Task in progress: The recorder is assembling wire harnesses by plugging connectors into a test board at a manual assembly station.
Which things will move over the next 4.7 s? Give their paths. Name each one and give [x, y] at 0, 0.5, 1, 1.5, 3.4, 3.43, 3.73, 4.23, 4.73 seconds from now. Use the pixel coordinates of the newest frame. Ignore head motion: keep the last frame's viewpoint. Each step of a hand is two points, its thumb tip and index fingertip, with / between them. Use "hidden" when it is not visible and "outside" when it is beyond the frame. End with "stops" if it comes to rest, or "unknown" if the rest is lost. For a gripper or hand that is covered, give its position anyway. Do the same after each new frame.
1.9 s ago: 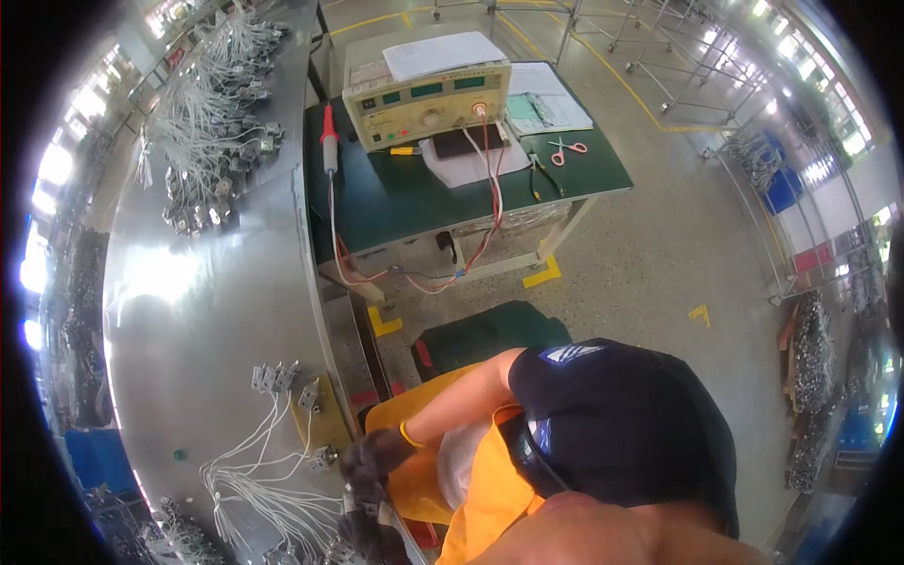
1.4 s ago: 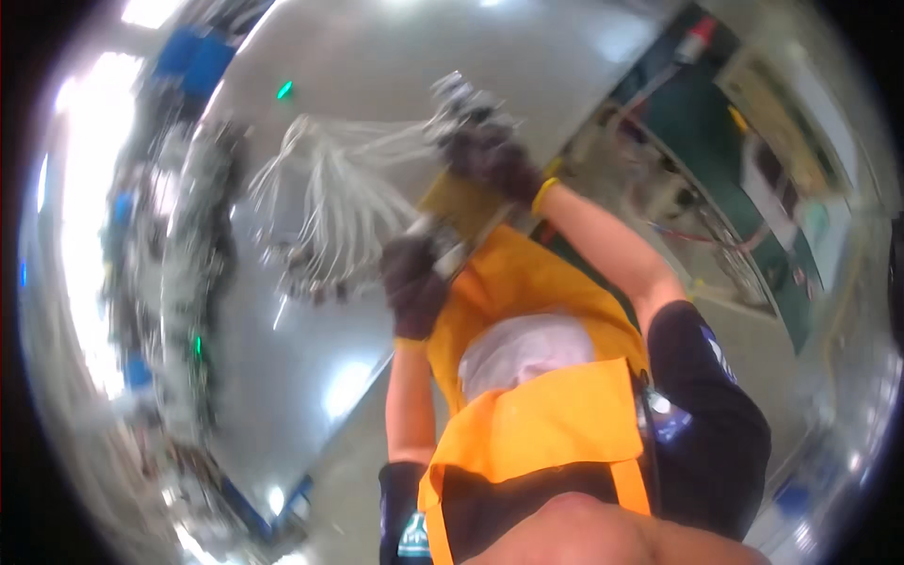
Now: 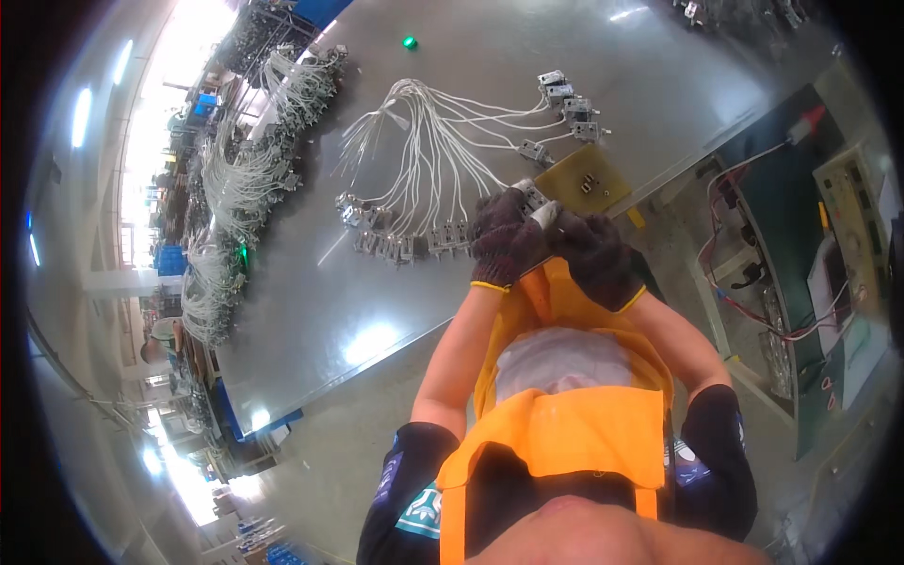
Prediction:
bundle of white wires with metal connectors: [449, 158] [448, 156] [455, 156] [456, 157] [453, 156] [456, 155] stops
small metal pin tool: hidden [547, 251] [576, 179] [570, 236] [570, 216] [569, 229] hidden hidden hidden
left hand: [550, 212]/[530, 191] [533, 232]/[516, 201] [541, 227]/[519, 194] [545, 222]/[527, 191] [532, 227]/[520, 191] [534, 226]/[523, 190] [545, 218]/[528, 193] [557, 230]/[545, 197] [522, 216]/[505, 186]
right hand: [557, 244]/[548, 233] [565, 247]/[553, 239] [589, 187]/[582, 176] [567, 247]/[560, 233] [582, 214]/[573, 201] [577, 230]/[569, 214] [560, 244]/[554, 229] [571, 222]/[559, 234] [573, 196]/[567, 178]

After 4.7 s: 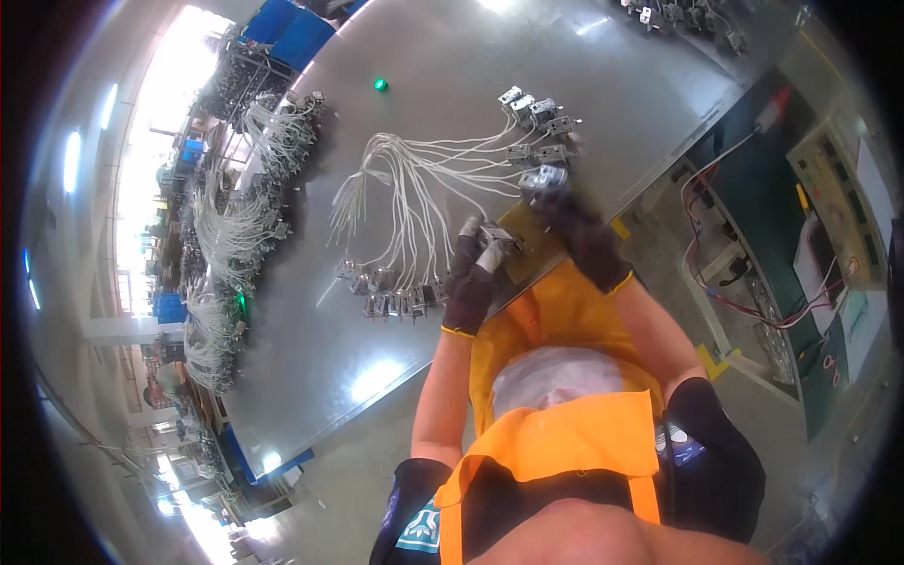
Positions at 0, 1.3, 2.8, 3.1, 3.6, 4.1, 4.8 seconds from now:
small metal pin tool: hidden hidden hidden hidden hidden [570, 221] [555, 270]
left hand: [500, 247]/[482, 220] [530, 235]/[509, 215] [512, 284]/[470, 252] [497, 273]/[473, 242] [490, 275]/[474, 239] [502, 269]/[482, 238] [511, 255]/[490, 229]
right hand: [546, 223]/[539, 206] [541, 268]/[532, 259] [533, 250]/[522, 241] [516, 271]/[505, 260] [514, 243]/[502, 241] [586, 209]/[569, 216] [568, 268]/[556, 261]

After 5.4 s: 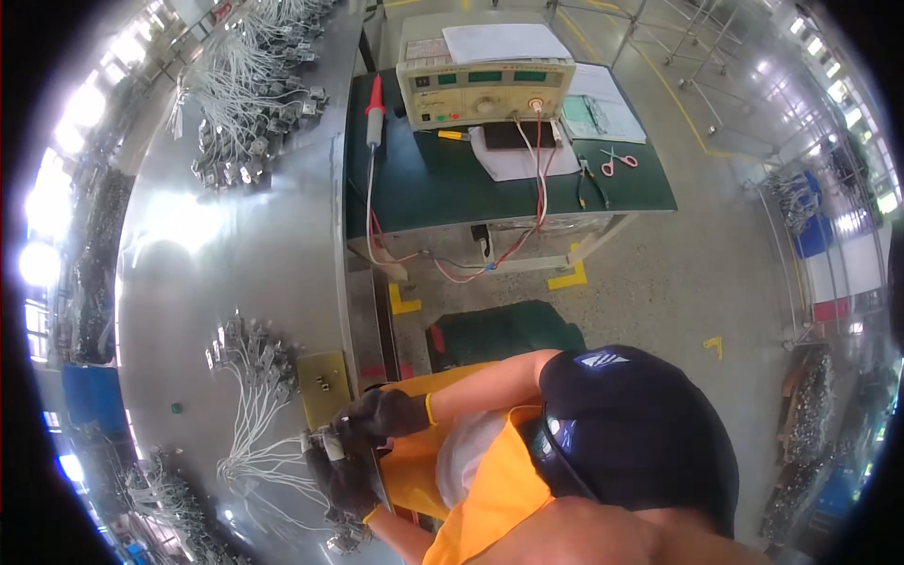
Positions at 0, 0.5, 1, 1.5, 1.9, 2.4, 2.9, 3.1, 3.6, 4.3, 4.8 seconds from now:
bundle of white wires with metal connectors: [266, 438] [264, 438] [266, 443] [268, 452] [270, 458] [268, 451] [264, 455] [264, 458] [264, 449] stops
small metal pin tool: hidden hidden hidden hidden [349, 427] [356, 408] [336, 405] [329, 404] [310, 401] hidden hidden
left hand: [331, 446]/[312, 432] [330, 446]/[305, 432] [339, 418]/[319, 423] [342, 413]/[324, 421] [345, 435]/[314, 436] [343, 427]/[309, 427] [335, 413]/[313, 416] [333, 414]/[316, 419] [342, 441]/[317, 438] [339, 421]/[312, 422] [332, 420]/[314, 417]
right hand: [351, 434]/[341, 434] [347, 444]/[334, 447] [363, 416]/[354, 418] [357, 419]/[350, 423] [353, 412]/[337, 412] [363, 408]/[351, 403] [359, 429]/[349, 436] [350, 421]/[347, 428] [318, 392]/[312, 397] [359, 420]/[345, 418] [353, 431]/[339, 431]

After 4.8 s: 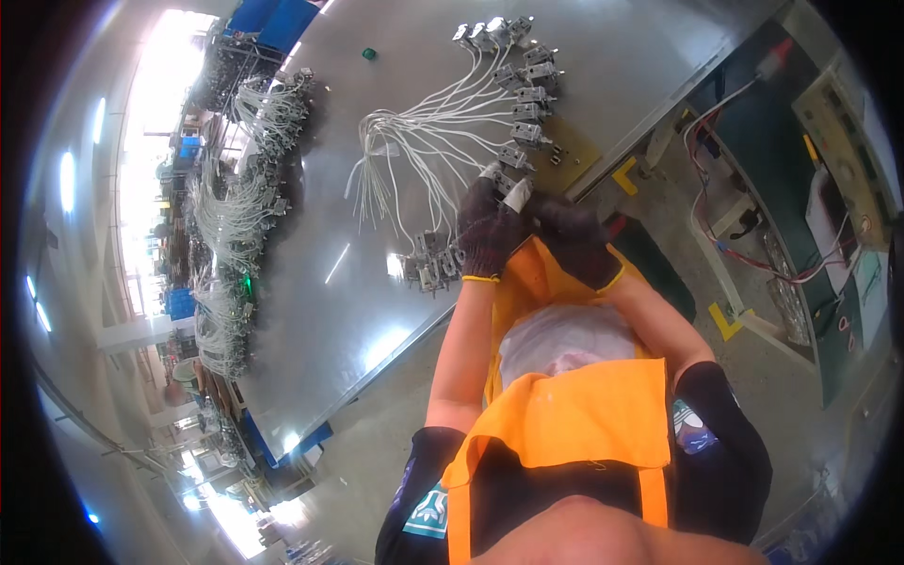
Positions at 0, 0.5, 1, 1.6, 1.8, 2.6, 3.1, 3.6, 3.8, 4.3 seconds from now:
small metal pin tool: hidden hidden [526, 148] hidden hidden [536, 246] [504, 228] [505, 229] hidden hidden
left hand: [518, 187]/[503, 169] [526, 195]/[505, 170] [496, 199]/[477, 177] [522, 187]/[499, 168] [526, 182]/[500, 164] [491, 278]/[462, 222] [489, 254]/[453, 210] [482, 271]/[456, 221] [496, 260]/[472, 213] [486, 240]/[473, 206]
right hand: [532, 216]/[521, 203] [541, 204]/[532, 214] [541, 158]/[529, 149] [534, 218]/[523, 208] [535, 218]/[522, 214] [549, 244]/[534, 242] [518, 231]/[506, 217] [513, 231]/[502, 220] [517, 235]/[502, 225] [528, 161]/[515, 153]

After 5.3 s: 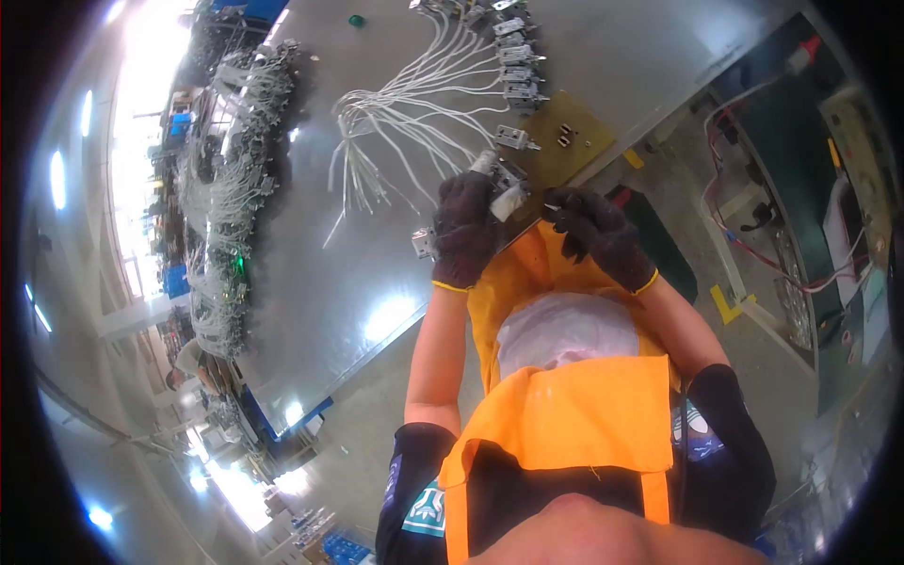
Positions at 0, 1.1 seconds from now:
small metal pin tool: [551, 208] [555, 132]
right hand: [562, 215]/[551, 198] [570, 138]/[553, 134]

